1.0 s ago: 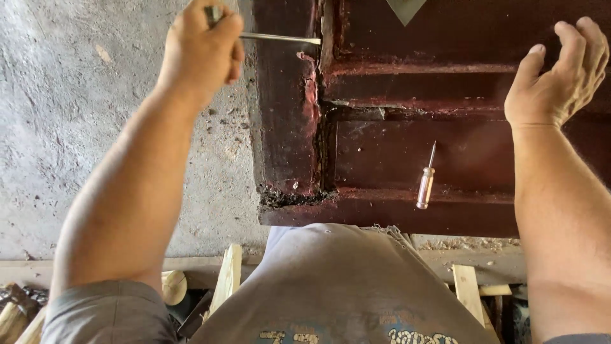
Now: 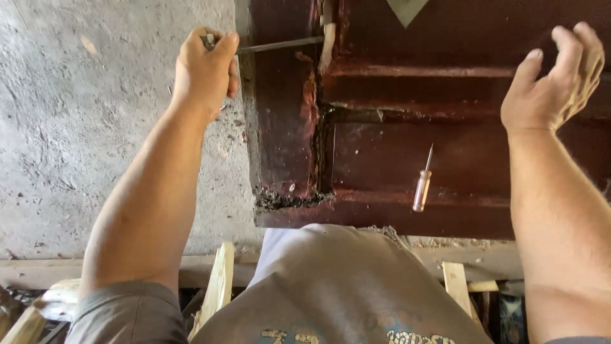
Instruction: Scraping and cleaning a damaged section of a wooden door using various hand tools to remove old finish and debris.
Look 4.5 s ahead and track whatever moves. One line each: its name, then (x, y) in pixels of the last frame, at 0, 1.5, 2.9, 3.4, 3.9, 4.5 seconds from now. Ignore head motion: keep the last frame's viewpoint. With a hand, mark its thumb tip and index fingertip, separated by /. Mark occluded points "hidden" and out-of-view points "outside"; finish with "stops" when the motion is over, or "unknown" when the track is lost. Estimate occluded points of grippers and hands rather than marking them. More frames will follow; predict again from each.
long flathead screwdriver with dark handle: (250, 49) (251, 63) (215, 233) (202, 240) (202, 241) (190, 243)
left hand: (232, 30)/(226, 43) (236, 57)/(231, 70) (202, 237)/(204, 247) (192, 244)/(195, 253) (191, 247)/(195, 252) (182, 251)/(185, 257)
right hand: (535, 54)/(555, 30) (537, 55)/(554, 31) (338, 52)/(325, 38) (334, 52)/(321, 47) (347, 60)/(338, 40) (341, 53)/(332, 49)

